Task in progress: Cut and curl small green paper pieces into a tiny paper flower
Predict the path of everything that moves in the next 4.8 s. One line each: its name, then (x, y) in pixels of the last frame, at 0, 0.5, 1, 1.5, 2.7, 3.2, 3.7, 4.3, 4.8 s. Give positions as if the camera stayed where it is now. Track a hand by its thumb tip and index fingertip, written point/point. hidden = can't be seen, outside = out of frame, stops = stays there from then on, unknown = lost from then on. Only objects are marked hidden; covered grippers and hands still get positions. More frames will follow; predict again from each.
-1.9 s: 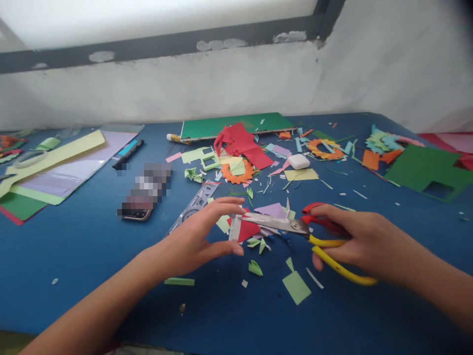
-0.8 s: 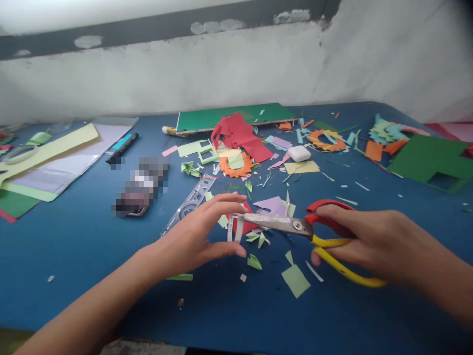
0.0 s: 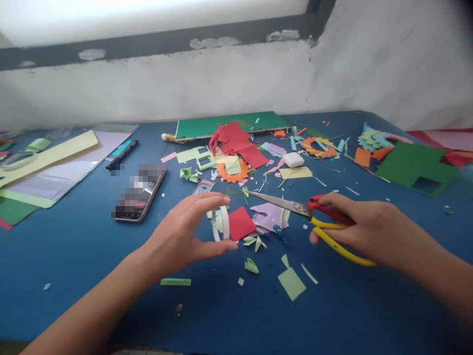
scissors with red and yellow handles: (309, 212) (305, 205) (284, 216) (277, 229) (283, 232) (287, 225) (278, 231) (280, 225) (294, 197)
thin roll of tape: (217, 225) (203, 231) (203, 231) (203, 231) (199, 230) (197, 229) (200, 229) (203, 230) (199, 227)
left hand: (232, 247)/(234, 202) (224, 214)/(224, 209) (219, 205)/(216, 205) (221, 211)/(206, 200) (225, 225)/(200, 223) (200, 215)/(175, 193) (221, 230)/(241, 213) (217, 234)/(232, 212) (230, 240)/(237, 215)
right hand: (305, 230)/(313, 209) (298, 216)/(311, 211) (275, 236)/(287, 213) (265, 257)/(287, 223) (276, 253)/(291, 228) (279, 245)/(299, 218) (276, 243)/(290, 222) (281, 233)/(294, 216) (300, 207)/(306, 195)

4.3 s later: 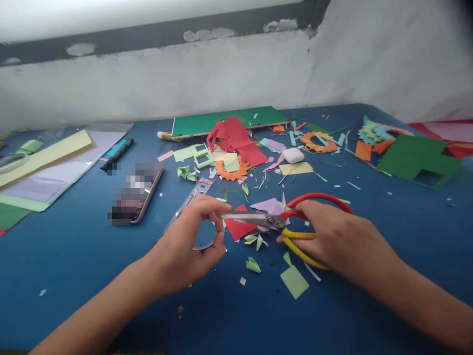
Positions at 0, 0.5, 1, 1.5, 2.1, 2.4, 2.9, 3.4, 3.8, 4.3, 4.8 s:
scissors with red and yellow handles: (282, 223) (295, 193) stops
folded light green paper petal: (253, 265) (253, 265) (253, 265) (253, 265) (253, 265) (255, 264) (259, 258) (254, 251) (250, 247) (246, 244) (242, 238)
small piece of white tape: (223, 217) (232, 220) (239, 231) (248, 243) (262, 238) hidden hidden hidden hidden hidden hidden
left hand: (218, 234)/(232, 212) (231, 240)/(237, 214) (235, 245)/(236, 209) (245, 250)/(246, 216) (244, 270)/(267, 234) (249, 266)/(259, 226) (255, 261)/(249, 219) (252, 255)/(246, 220) (247, 250)/(242, 218) (245, 249)/(241, 219) (241, 241)/(237, 217)
right hand: (283, 231)/(296, 213) (301, 203)/(307, 191) (285, 223)/(287, 228) (256, 249)/(252, 250) (268, 254)/(272, 255) (260, 262)/(263, 257) (259, 250)/(272, 253) (266, 263)/(254, 255) (266, 265)/(246, 248) (262, 270)/(243, 248) (258, 283)/(236, 242)

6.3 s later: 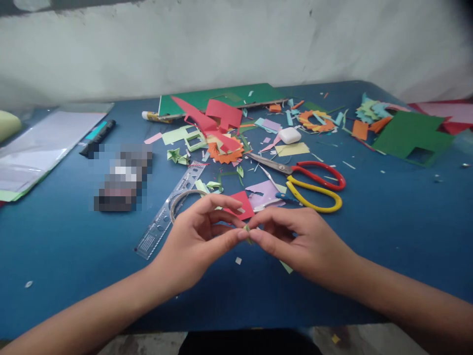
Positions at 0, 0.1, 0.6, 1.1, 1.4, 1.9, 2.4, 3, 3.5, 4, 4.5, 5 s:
folded light green paper petal: (247, 232) (246, 231) (251, 235) (251, 237) (250, 241) (253, 249) (249, 268) (250, 275) (247, 263) (247, 235) (245, 236) (242, 232)
left hand: (250, 233)/(243, 210) (251, 234)/(244, 212) (249, 240)/(253, 221) (249, 238)/(246, 210) (249, 239)/(246, 205) (255, 244)/(247, 206) (255, 262)/(259, 230) (256, 266)/(262, 234) (253, 250)/(256, 226) (248, 227)/(244, 209) (248, 230)/(243, 210) (245, 234)/(247, 224)
right hand: (250, 234)/(245, 235) (251, 235)/(246, 237) (255, 235)/(253, 242) (256, 234)/(255, 240) (256, 221)/(250, 221) (264, 225)/(264, 234) (264, 267)/(256, 279) (268, 255)/(244, 267) (261, 261)/(256, 264) (255, 260)/(244, 232) (255, 236)/(256, 246) (249, 241)/(247, 248)

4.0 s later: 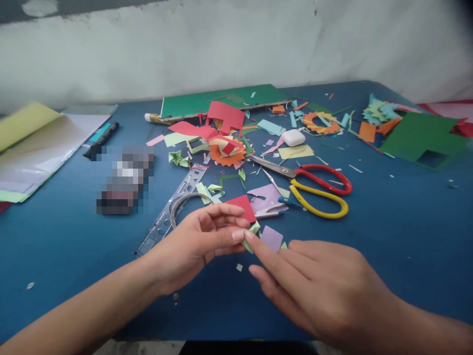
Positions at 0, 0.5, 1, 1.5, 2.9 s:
folded light green paper petal: (255, 228) (255, 228) (252, 230) hidden (253, 238)
left hand: (249, 234)/(246, 216) (249, 238)/(244, 218) (246, 241)/(249, 231) (239, 243)/(249, 246) (255, 251)/(259, 244)
right hand: (257, 270)/(246, 240) (256, 244)/(257, 254) (250, 248)/(248, 255) (249, 252)/(249, 264) (254, 240)/(259, 254)

